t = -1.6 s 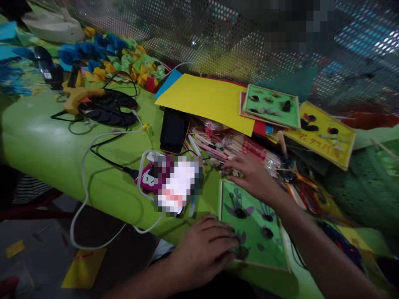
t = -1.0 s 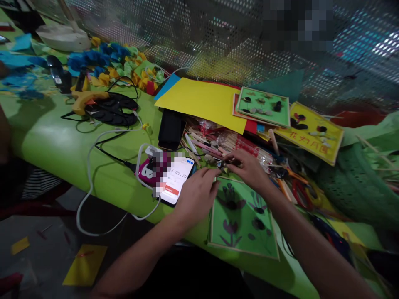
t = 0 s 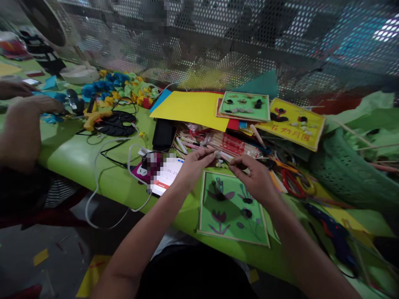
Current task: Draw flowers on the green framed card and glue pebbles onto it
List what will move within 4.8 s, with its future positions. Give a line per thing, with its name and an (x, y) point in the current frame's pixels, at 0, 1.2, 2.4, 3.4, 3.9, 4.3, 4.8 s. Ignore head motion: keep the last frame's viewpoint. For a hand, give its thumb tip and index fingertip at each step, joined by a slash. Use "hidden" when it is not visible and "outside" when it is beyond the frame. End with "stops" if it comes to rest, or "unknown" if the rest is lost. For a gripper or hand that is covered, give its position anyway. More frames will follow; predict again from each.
small grey pebble: (218, 155) (232, 168) stops
left hand: (218, 153)/(220, 152) (235, 172)/(228, 165) (235, 173)/(234, 167) (235, 175)/(234, 170) (234, 176)/(235, 170) (234, 174)/(233, 169) (232, 173)/(234, 167)
right hand: (230, 166)/(230, 167) (232, 171)/(234, 167) (231, 171)/(236, 179) (234, 171)/(237, 180) (233, 171)/(234, 179) (234, 171)/(236, 178) (233, 172)/(238, 179)

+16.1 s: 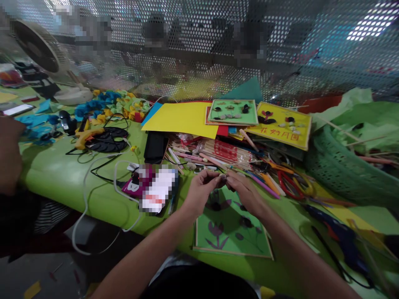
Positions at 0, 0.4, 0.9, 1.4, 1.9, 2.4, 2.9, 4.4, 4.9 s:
small grey pebble: (224, 177) (224, 176) (223, 176) (223, 176) (222, 176) (218, 174) (219, 174) (221, 176) (225, 187)
left hand: (226, 177)/(219, 177) (225, 177)/(219, 176) (224, 177)/(218, 176) (227, 178)/(222, 173) (226, 177)/(222, 176) (221, 174)/(217, 174) (223, 176)/(220, 172) (223, 179)/(220, 173) (227, 190)/(224, 183)
right hand: (227, 178)/(231, 187) (227, 178)/(231, 187) (226, 179)/(230, 187) (226, 180)/(231, 189) (227, 180)/(233, 190) (230, 177)/(229, 186) (225, 178)/(225, 177) unknown

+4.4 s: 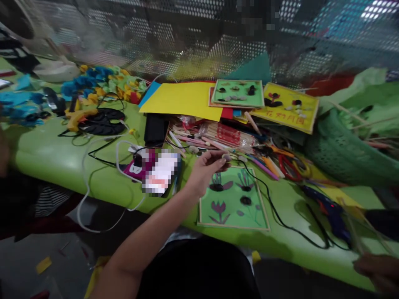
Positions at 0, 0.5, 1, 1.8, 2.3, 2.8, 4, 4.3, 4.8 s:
small grey pebble: (226, 157) (230, 167) (223, 198) (219, 201) (220, 205) (225, 207) (227, 207) (224, 208) (223, 210)
left hand: (229, 159)/(225, 154) (234, 169)/(230, 163) (221, 201)/(221, 196) (219, 203)/(219, 200) (219, 208)/(223, 206) (222, 209)/(227, 206) (223, 207)/(224, 206) (223, 206)/(224, 201) (208, 202)/(209, 198)

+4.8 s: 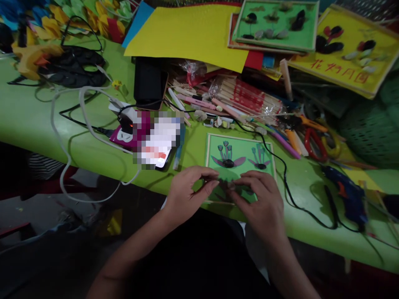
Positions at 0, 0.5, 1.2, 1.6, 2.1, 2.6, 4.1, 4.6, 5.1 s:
small grey pebble: (229, 188) (228, 186) (228, 185) (232, 184) (247, 184) (251, 183) (225, 159) stops
blue hot glue gun: (348, 190) (348, 190) (348, 190) (348, 190) (348, 190) (348, 190) outside hidden hidden
left hand: (215, 181)/(217, 177) (212, 181)/(216, 177) (215, 180)/(217, 177) (217, 181)/(218, 178) (225, 182)/(230, 177) (251, 186)/(253, 184) (228, 158)/(222, 149) (228, 156)/(226, 147) (231, 161)/(228, 147)
right hand: (232, 187)/(237, 184) (229, 189)/(235, 184) (233, 188)/(231, 182) (235, 185)/(234, 183) (246, 186)/(245, 182) (258, 186)/(256, 183) outside unknown

